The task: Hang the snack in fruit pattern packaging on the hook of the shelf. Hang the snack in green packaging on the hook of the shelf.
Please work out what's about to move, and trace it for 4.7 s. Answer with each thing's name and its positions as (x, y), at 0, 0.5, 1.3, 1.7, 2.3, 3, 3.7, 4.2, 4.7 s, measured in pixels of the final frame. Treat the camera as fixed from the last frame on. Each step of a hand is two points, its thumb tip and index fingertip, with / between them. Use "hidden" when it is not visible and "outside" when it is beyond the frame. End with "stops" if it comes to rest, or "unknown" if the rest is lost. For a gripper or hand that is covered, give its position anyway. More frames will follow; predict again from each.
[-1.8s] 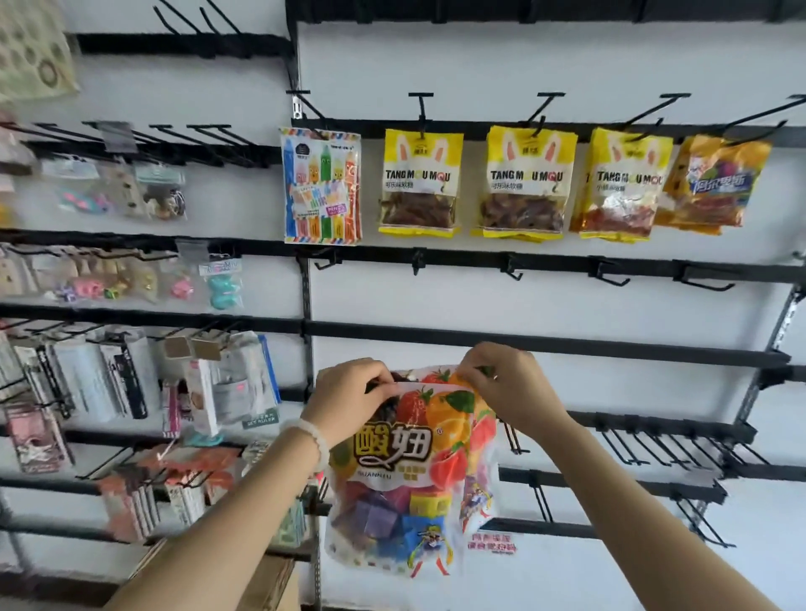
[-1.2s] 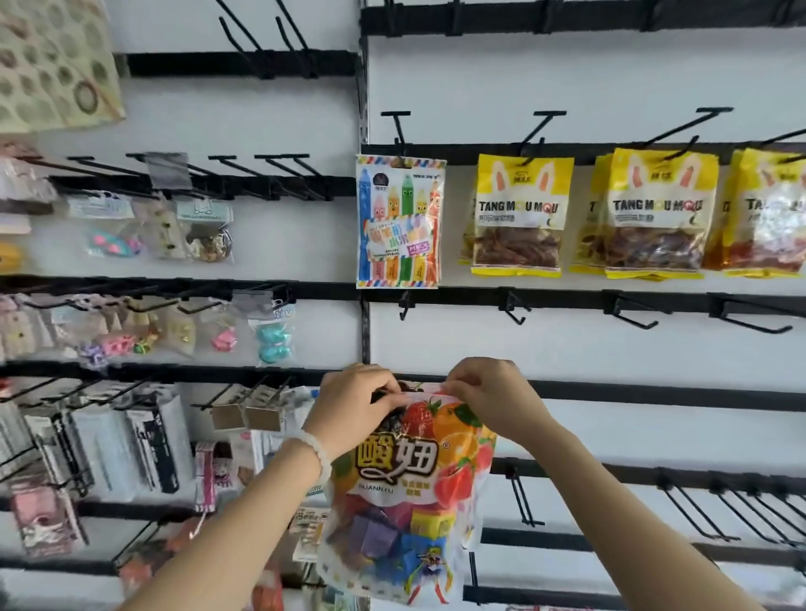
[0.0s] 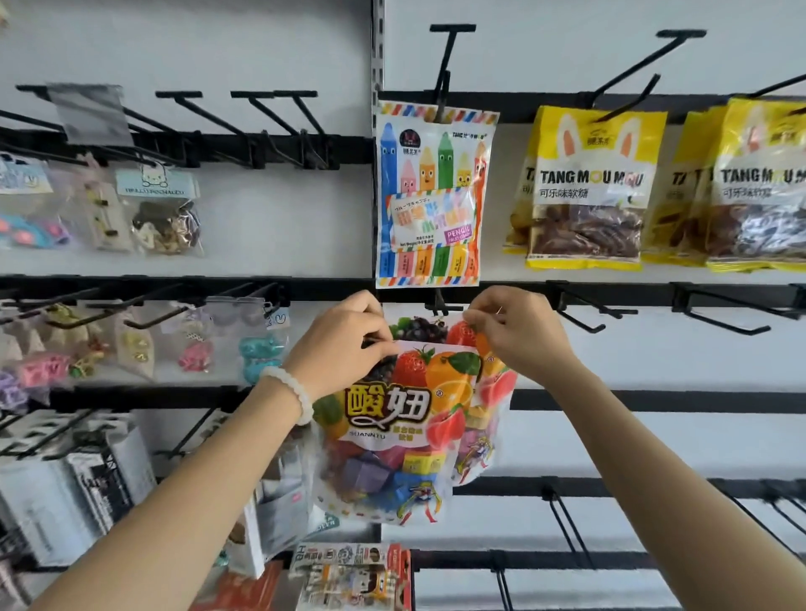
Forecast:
fruit pattern snack bag: (393, 431) (398, 434) (399, 413) (429, 442) (456, 444) (435, 402) (425, 394) (447, 403) hidden
fruit pattern snack bag: (482, 403) (484, 409) (470, 380) (450, 327) (450, 327) hidden hidden hidden hidden
left hand: (403, 344)/(390, 350) (405, 338)/(395, 344) (404, 343)/(393, 342) (445, 358)/(427, 361) (428, 345)/(421, 343) (423, 320)/(419, 317) (403, 333)/(393, 314) outside outside
right hand: (465, 307)/(465, 315) (461, 313)/(462, 317) (466, 317)/(469, 307) (465, 360)/(470, 355) (479, 335)/(483, 338) (471, 317)/(471, 320) (473, 329)/(486, 317) outside/(535, 608) outside

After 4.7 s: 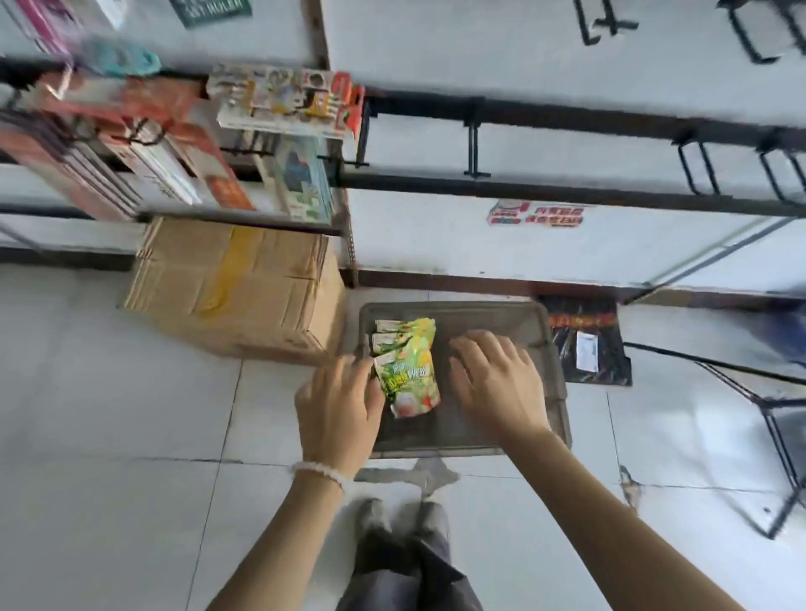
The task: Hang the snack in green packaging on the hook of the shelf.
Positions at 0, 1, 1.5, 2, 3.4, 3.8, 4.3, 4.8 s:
left hand: (373, 380)/(368, 366) (406, 369)/(395, 356) (400, 362)/(387, 349) (398, 369)/(394, 365) (397, 373)/(394, 368) (397, 373)/(394, 367) (398, 370)/(395, 366) (402, 378)/(400, 376)
right hand: (456, 359)/(456, 351) (432, 348)/(430, 339) (419, 343)/(418, 330) (417, 344)/(418, 339) (418, 339)/(418, 331) (426, 339)/(423, 329) (428, 341)/(426, 332) (423, 351)/(424, 355)

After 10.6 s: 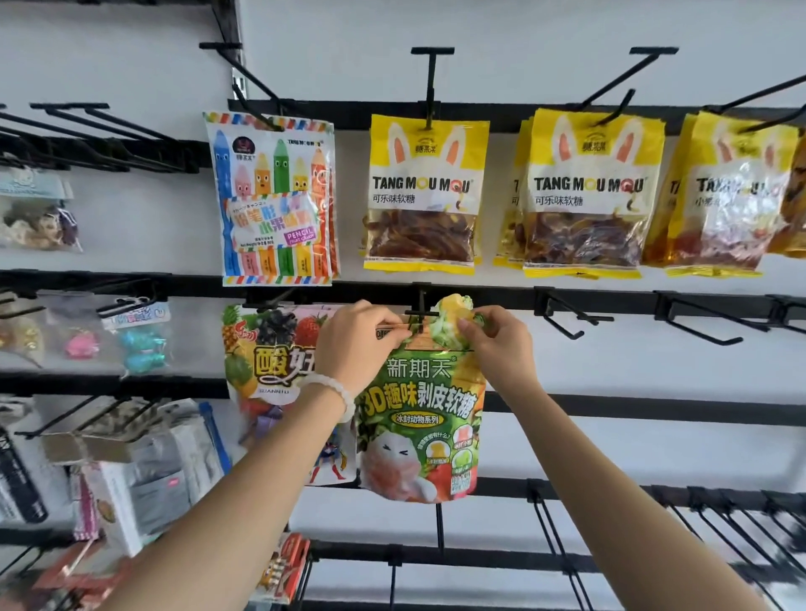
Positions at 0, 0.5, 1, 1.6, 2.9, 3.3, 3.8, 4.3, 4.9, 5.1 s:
left hand: (408, 325)/(400, 319) (396, 327)/(389, 311) (360, 485)/(359, 471) outside outside outside outside outside outside outside
right hand: (461, 316)/(465, 314) (458, 310)/(471, 298) (441, 499)/(444, 488) outside outside outside outside outside outside outside

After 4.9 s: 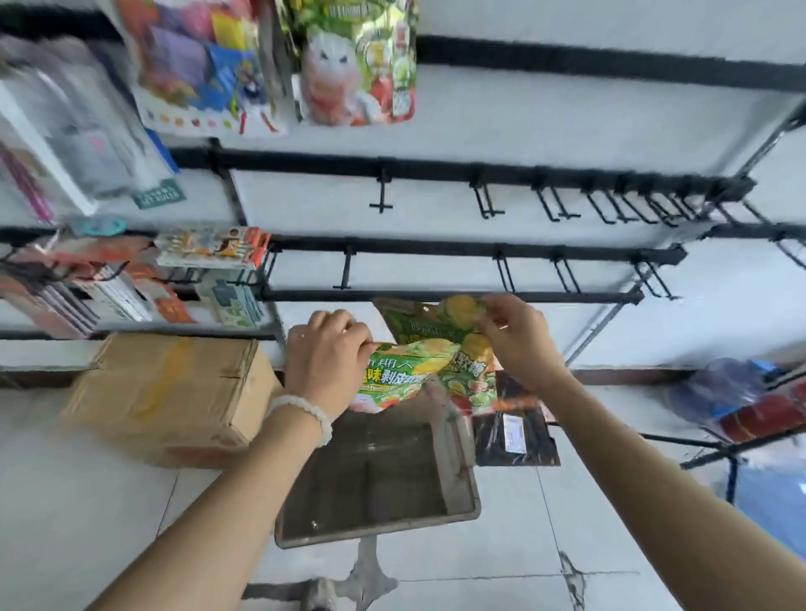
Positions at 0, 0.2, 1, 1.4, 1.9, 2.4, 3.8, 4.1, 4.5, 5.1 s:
green snack bag: (397, 373) (441, 339) (523, 110) (516, 30) (487, 28) (485, 22) outside outside (523, 1) outside
green snack bag: (456, 343) (535, 316) (614, 81) outside outside outside hidden hidden hidden hidden
left hand: (367, 348)/(360, 349) (420, 284)/(412, 285) outside outside outside outside outside outside outside outside
right hand: (472, 313)/(471, 310) (547, 240)/(538, 234) outside outside outside outside outside outside outside outside

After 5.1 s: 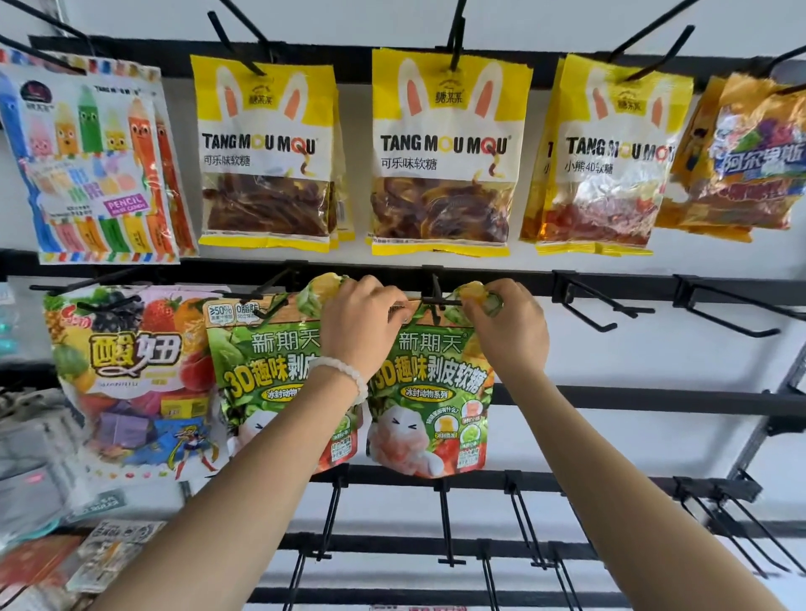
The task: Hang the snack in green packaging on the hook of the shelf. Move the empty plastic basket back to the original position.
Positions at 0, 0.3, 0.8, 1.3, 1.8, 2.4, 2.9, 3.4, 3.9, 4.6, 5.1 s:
left hand: (407, 307)/(397, 299) (391, 329)/(376, 311) (333, 559)/(327, 525) outside outside outside outside outside outside unknown
right hand: (468, 295)/(486, 287) (475, 324)/(489, 316) (462, 570)/(473, 560) outside outside outside outside outside unknown

